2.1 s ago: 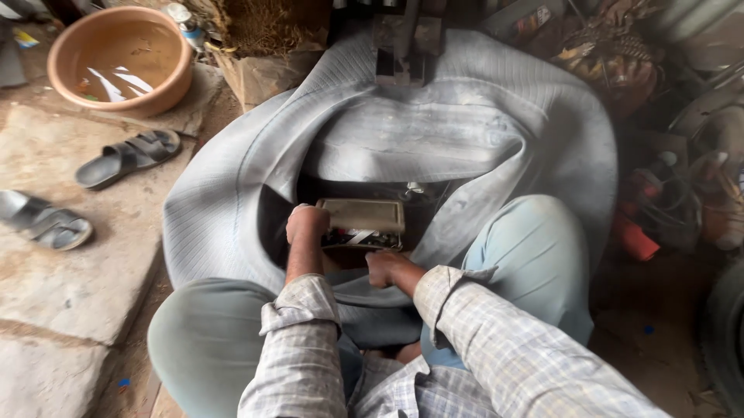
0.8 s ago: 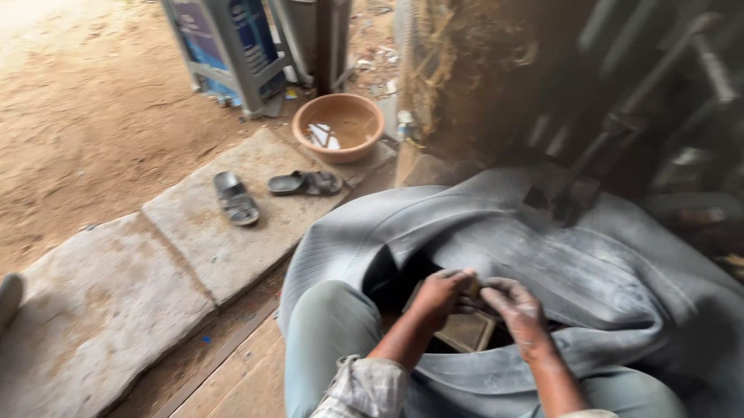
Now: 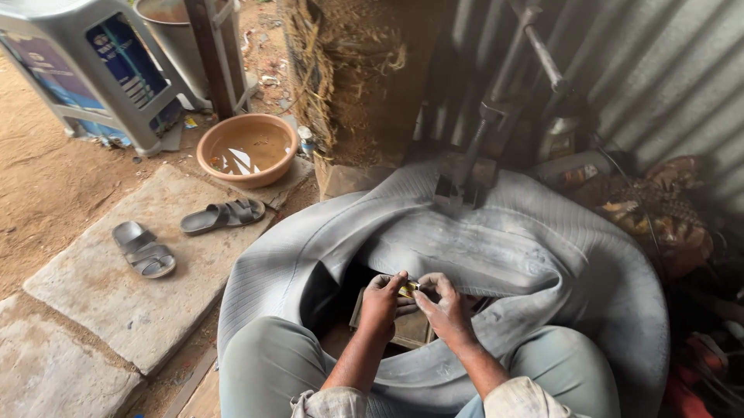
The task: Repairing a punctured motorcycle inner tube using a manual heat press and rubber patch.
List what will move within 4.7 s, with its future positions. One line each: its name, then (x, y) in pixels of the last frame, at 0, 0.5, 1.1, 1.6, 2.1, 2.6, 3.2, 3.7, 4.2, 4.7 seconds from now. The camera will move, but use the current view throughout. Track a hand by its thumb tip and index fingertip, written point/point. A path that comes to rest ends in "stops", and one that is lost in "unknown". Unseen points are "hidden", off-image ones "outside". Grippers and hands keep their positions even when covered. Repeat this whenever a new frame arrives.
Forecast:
small yellow matchbox: (407, 288) (411, 284) (408, 281) (406, 284) (417, 287) (417, 283) (407, 278) (407, 277) (402, 278) (410, 271)
matchstick: hidden hidden hidden hidden hidden hidden (448, 285) (436, 288) (437, 280) (440, 267)
left hand: (403, 273)/(401, 280) (403, 271)/(402, 278) (402, 267)/(396, 274) (401, 270)/(395, 275) (417, 280)/(410, 280) (411, 277)/(408, 273) (402, 271)/(404, 266) (414, 278)/(404, 272) (412, 276)/(401, 260) (411, 274)/(404, 256)
right hand: (417, 292)/(422, 284) (421, 286)/(422, 281) (418, 289)/(420, 284) (419, 292)/(421, 287) (418, 297)/(427, 296) (434, 299)/(437, 305) (448, 287)/(449, 288) (440, 289)/(436, 277) (443, 278)/(441, 270) (446, 272)/(448, 268)

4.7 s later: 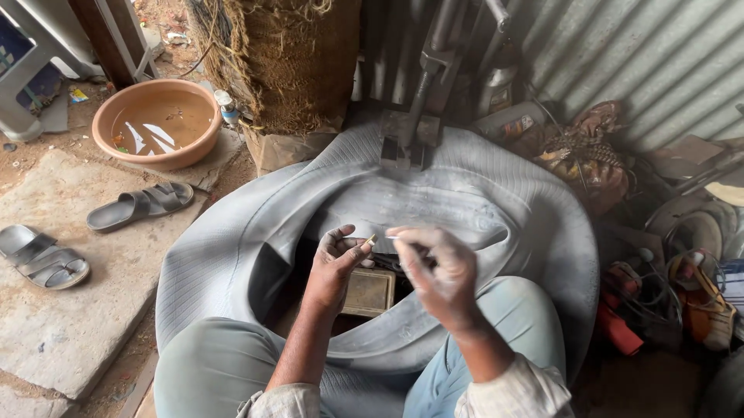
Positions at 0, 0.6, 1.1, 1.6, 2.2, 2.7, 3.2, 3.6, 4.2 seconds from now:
small yellow matchbox: (363, 243) (353, 252) (368, 250) (364, 247) (365, 248) (371, 244) (361, 228) (355, 229) (344, 226)
matchstick: (393, 238) (424, 180) (432, 142) (412, 150) (411, 150) (411, 153) (409, 152) (411, 152) (415, 153)
left hand: (364, 246)/(354, 227) (366, 243)/(352, 234) (383, 247)/(362, 242) (381, 244)/(361, 241) (382, 245)/(361, 243) (388, 241)/(368, 239) (379, 225)/(361, 221) (374, 225)/(351, 218) (363, 223)/(341, 217)
right hand: (400, 242)/(401, 238) (437, 180)/(438, 181) (438, 138)/(438, 138) (423, 144)/(426, 145) (417, 149)/(420, 149) (417, 148)/(420, 147) (414, 150)/(415, 149) (416, 147)/(419, 148) (438, 157)/(436, 160)

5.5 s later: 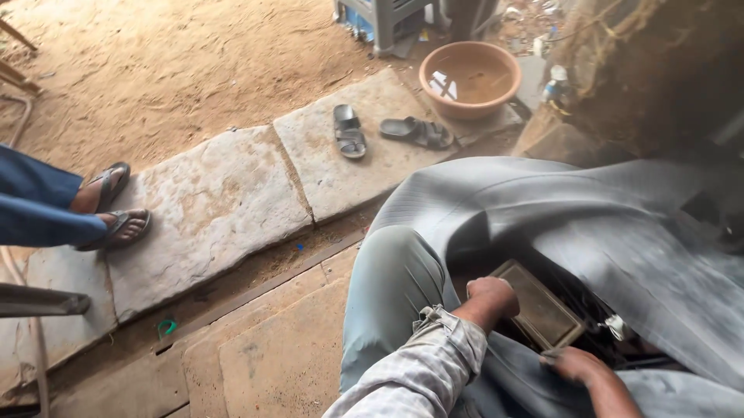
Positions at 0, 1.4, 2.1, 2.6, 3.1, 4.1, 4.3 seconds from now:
small rectangular lidded box: (537, 308) (539, 310) (527, 311) (551, 308) stops
left hand: (508, 306)/(501, 297) (543, 319)/(541, 312) (525, 284)/(515, 274) (543, 295)/(537, 271) (540, 296)/(536, 266) (543, 297)/(538, 268) (535, 295)/(531, 266)
right hand: (539, 359)/(548, 360) (579, 329)/(588, 319) (524, 342)/(528, 330) (527, 341)/(534, 327) (527, 344)/(533, 329) (518, 351)/(524, 344) (514, 348)/(520, 344)

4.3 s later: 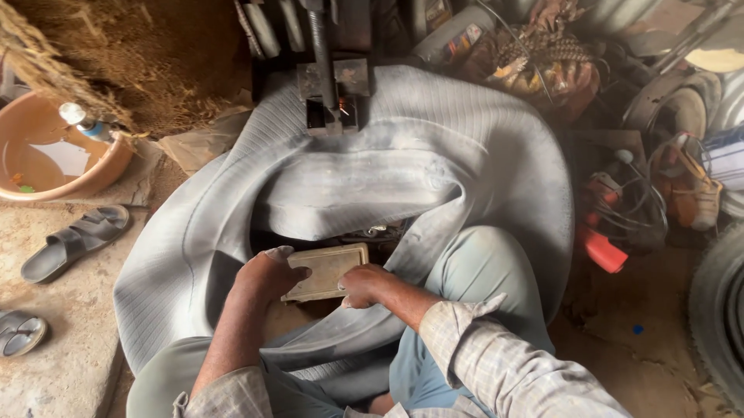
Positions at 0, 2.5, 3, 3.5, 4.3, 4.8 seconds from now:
small rectangular lidded box: (325, 272) (277, 314) stops
red and white paper flyer: hidden hidden hidden hidden (316, 291) (311, 318)
left hand: (308, 272)/(289, 250) (208, 292)/(189, 288) (268, 270)/(249, 264) (313, 272)/(306, 260) (305, 277)/(300, 269) (308, 286)/(306, 272)

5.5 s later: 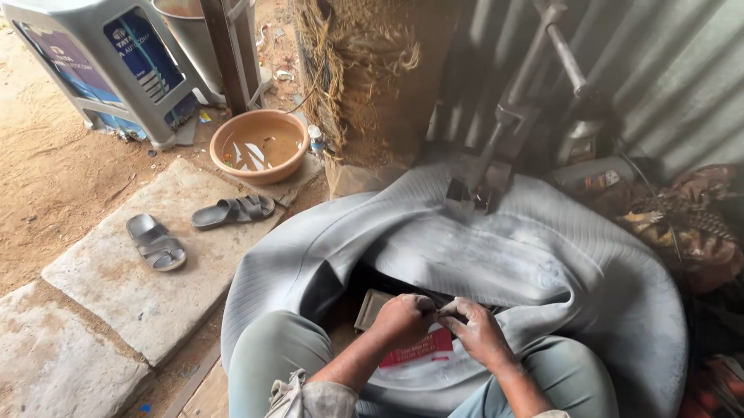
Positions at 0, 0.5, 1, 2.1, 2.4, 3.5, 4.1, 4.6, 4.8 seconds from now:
red and white paper flyer: (417, 345) (421, 343) (387, 307) (374, 274) (355, 300) hidden hidden hidden hidden
torn paper strip: hidden hidden (451, 291) (498, 292) (438, 293) (468, 256) (489, 188) (475, 191) (475, 192)
left hand: (434, 312)/(432, 313) (430, 302)/(425, 303) (371, 263)/(366, 272) (363, 260)/(358, 260) (436, 286)/(427, 280) (400, 263)/(404, 269) stops
right hand: (440, 318)/(441, 314) (440, 316)/(441, 312) (485, 300)/(484, 296) (520, 282)/(520, 280) (448, 290)/(449, 287) (468, 260)/(464, 259) (492, 186)/(496, 183) (474, 187)/(480, 192) (473, 188)/(479, 194)

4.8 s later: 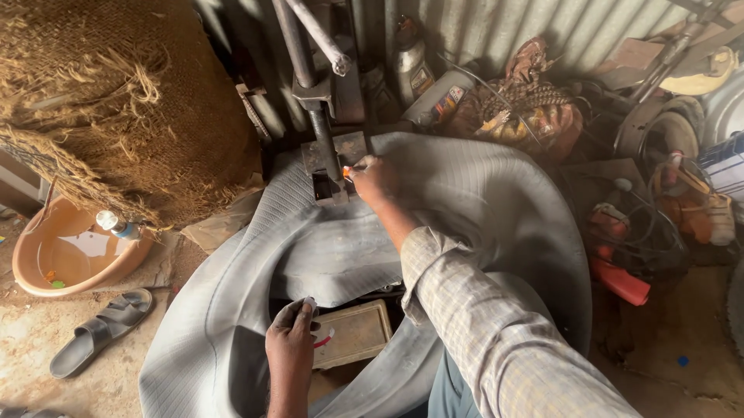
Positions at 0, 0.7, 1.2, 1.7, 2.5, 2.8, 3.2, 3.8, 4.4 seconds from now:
torn paper strip: (321, 338) (320, 340) (320, 338) (322, 340) (321, 339) (321, 338) (330, 334) (345, 328) (343, 325)
left hand: (309, 302)/(313, 302) (308, 303)/(313, 303) (308, 303)/(312, 302) (308, 304)/(313, 303) (309, 303)/(313, 304) (309, 303)/(313, 302) (320, 310)/(321, 296) (344, 315)/(340, 298) (336, 304)/(341, 308)
right hand: (346, 168)/(356, 170) (348, 170)/(357, 173) (350, 175)/(358, 175) (353, 177)/(357, 179) (354, 181)/(354, 183) (357, 176)/(357, 176) (357, 232)/(360, 236) (354, 307)/(350, 303) (350, 304)/(349, 298)

